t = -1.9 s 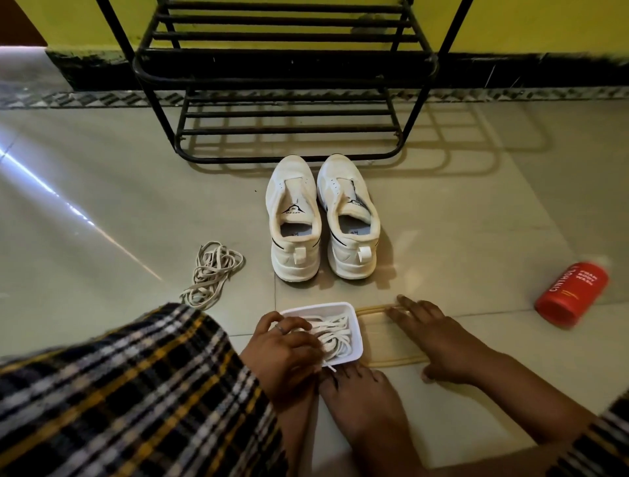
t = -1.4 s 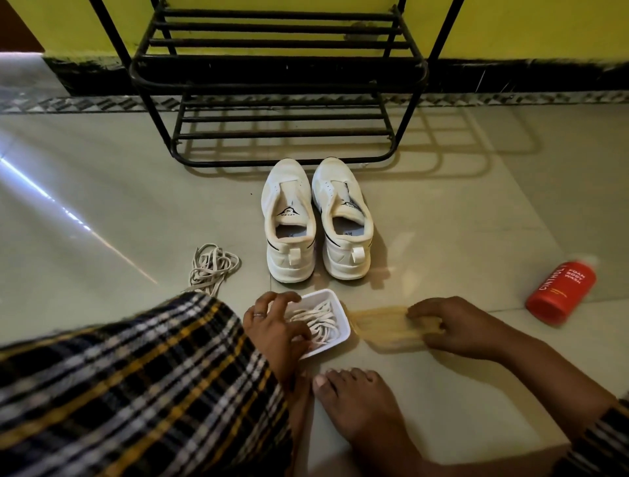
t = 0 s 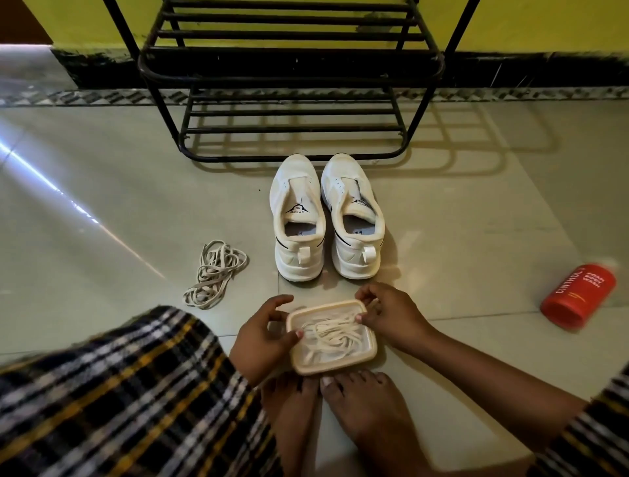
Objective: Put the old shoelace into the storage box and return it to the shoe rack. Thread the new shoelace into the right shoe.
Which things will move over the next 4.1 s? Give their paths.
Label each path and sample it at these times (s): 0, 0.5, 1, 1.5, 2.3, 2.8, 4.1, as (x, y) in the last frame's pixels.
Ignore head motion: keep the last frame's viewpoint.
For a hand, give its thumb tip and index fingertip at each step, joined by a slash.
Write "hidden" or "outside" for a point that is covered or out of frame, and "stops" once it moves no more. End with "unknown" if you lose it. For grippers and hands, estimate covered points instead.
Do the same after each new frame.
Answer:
small white plastic box: (332, 339) (332, 341) (330, 341) (339, 202) (352, 31) (344, 9) (344, 21)
translucent beige lid: (331, 336) (332, 339) (330, 338) (339, 196) (353, 15) outside (344, 7)
old white shoelace: (334, 335) (335, 339) (335, 340) (340, 202) (352, 26) (344, 12) (343, 16)
left hand: (302, 329)/(298, 298) (307, 372)/(304, 292) (307, 376)/(305, 296) (288, 205)/(285, 174) (342, 44)/(332, 44) (340, 23)/(339, 18) (241, 173)/(247, 170)
right hand: (353, 314)/(354, 291) (363, 350)/(343, 290) (362, 351)/(346, 305) (383, 210)/(387, 204) (369, 55)/(366, 53) (357, 37)/(358, 35) (303, 135)/(302, 136)

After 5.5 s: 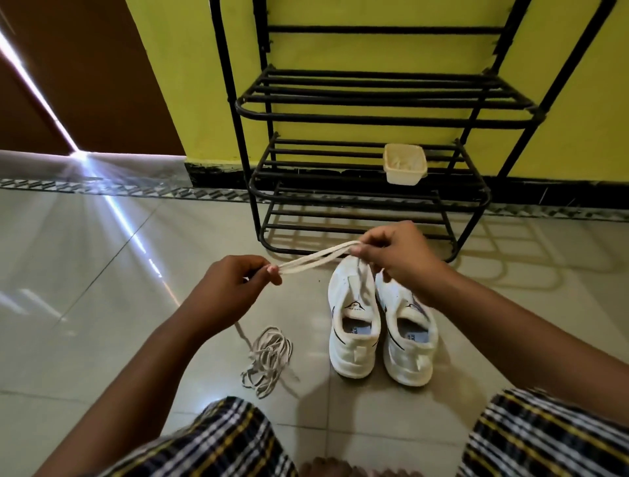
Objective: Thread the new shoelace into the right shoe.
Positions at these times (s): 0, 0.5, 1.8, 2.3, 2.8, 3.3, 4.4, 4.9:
new white shoelace: (316, 258) (367, 281) (403, 297) (416, 310) (447, 221) (471, 181) (517, 194) (523, 194)
left hand: (275, 263)/(280, 281) (305, 253)/(312, 262) (339, 299)/(344, 316) (357, 283)/(369, 294) (424, 201)/(441, 222) (448, 149)/(471, 166) (449, 122)/(446, 139) (448, 140)/(451, 129)
right hand: (349, 246)/(348, 254) (416, 254)/(409, 245) (445, 283)/(447, 302) (436, 277)/(426, 284) (459, 165)/(446, 185) (487, 139)/(480, 145) (475, 141)/(468, 158) (476, 144)/(465, 155)

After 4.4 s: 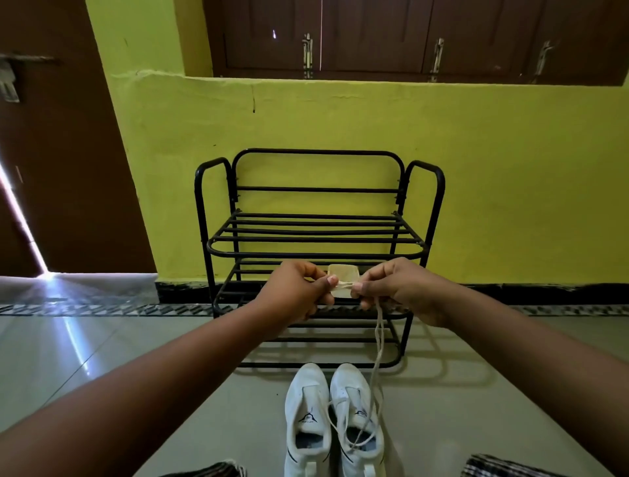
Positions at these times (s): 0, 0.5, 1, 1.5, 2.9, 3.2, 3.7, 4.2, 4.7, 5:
new white shoelace: (378, 320) (383, 319) (381, 321) (382, 321) (351, 306) (342, 310) (332, 337) (350, 318) (341, 331) (346, 326)
left hand: (336, 275)/(337, 285) (338, 286)/(339, 279) (337, 275)/(341, 279) (334, 269)/(341, 266) (285, 288)/(286, 284) (300, 266)/(305, 271) (323, 245)/(336, 250) (273, 274)/(282, 282) (347, 322)/(348, 323) (341, 327)/(346, 339)
right hand: (353, 286)/(350, 297) (355, 287)/(351, 293) (342, 283)/(341, 299) (344, 278)/(339, 296) (389, 298)/(388, 303) (360, 291)/(361, 298) (328, 317)/(325, 304) (369, 313)/(367, 329) (346, 315)/(346, 325) (351, 322)/(349, 329)

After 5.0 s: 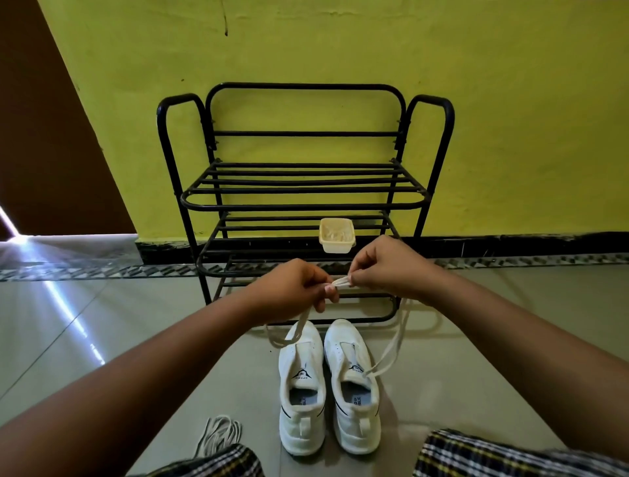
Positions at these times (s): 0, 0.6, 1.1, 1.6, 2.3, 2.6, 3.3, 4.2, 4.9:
new white shoelace: (340, 283) (333, 296) (315, 338) (298, 352) (318, 415) (297, 392) (295, 382) (318, 351) (319, 351)
white sneaker, right foot: (352, 388) (352, 388) (352, 388) (352, 388) (353, 419) (353, 422) (359, 427) (359, 427) (360, 420)
white sneaker, left foot: (302, 388) (302, 388) (302, 388) (302, 388) (302, 441) stops
left hand: (335, 284)/(341, 298) (227, 295)/(227, 302) (245, 303)/(245, 295) (287, 337)/(300, 336) (311, 431)/(317, 431) (291, 333)/(295, 335) (270, 294)/(279, 296) (325, 350)/(325, 355) (327, 369)/(330, 374)
right hand: (346, 279)/(344, 286) (423, 297)/(433, 308) (373, 316)/(383, 326) (335, 346)/(336, 327) (336, 444)/(359, 447) (329, 452)/(336, 432) (314, 370)/(319, 383) (339, 344)/(338, 346) (343, 395)/(344, 397)

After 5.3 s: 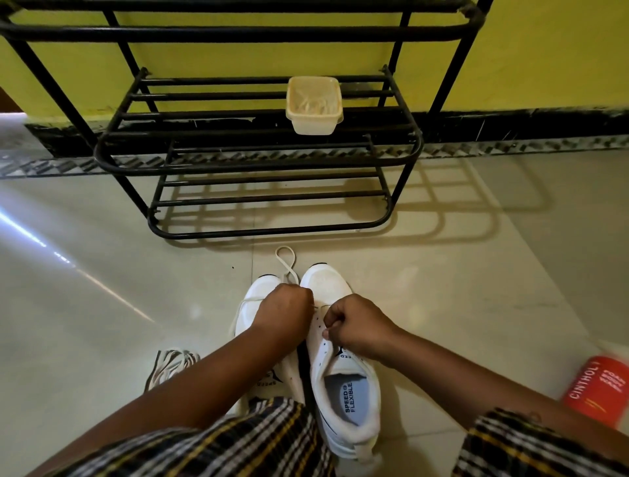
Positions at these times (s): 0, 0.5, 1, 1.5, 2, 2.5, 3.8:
new white shoelace: (292, 272) (292, 273) (291, 274) (291, 276) (293, 280) (302, 302) (296, 287)
left hand: (299, 300)/(302, 307) (304, 292)/(312, 292) (301, 301)/(304, 302) (321, 311)/(305, 318) (312, 309)/(304, 324) (318, 317)/(313, 297) (336, 304)/(332, 305)
right hand: (324, 331)/(325, 332) (337, 332)/(325, 343) (332, 349)/(321, 336) (325, 373)/(308, 336) (324, 311)/(322, 307) (392, 272)/(380, 271) (362, 324)/(368, 334)

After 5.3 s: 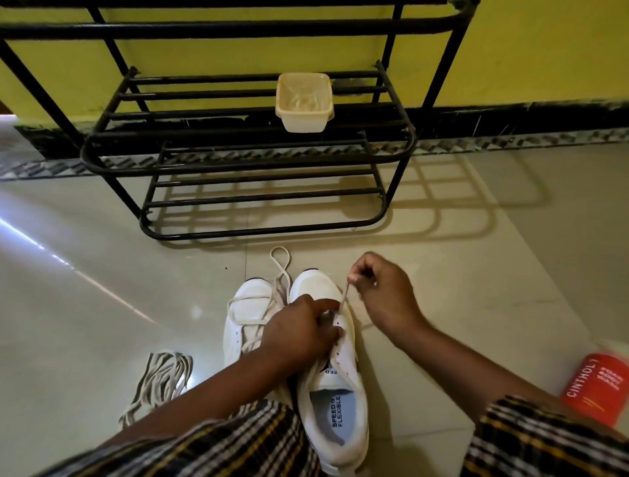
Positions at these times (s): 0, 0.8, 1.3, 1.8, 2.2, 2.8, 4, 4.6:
new white shoelace: (279, 294) (290, 296) (348, 260) (403, 178) (391, 160) hidden hidden hidden
left hand: (344, 322)/(342, 297) (349, 334)/(345, 303) (349, 338)/(343, 307) (350, 341)/(345, 309) (283, 278)/(301, 257) unknown
right hand: (352, 276)/(352, 283) (343, 324)/(347, 312) (351, 235)/(357, 241) outside/(476, 66) (426, 101)/(384, 94) unknown

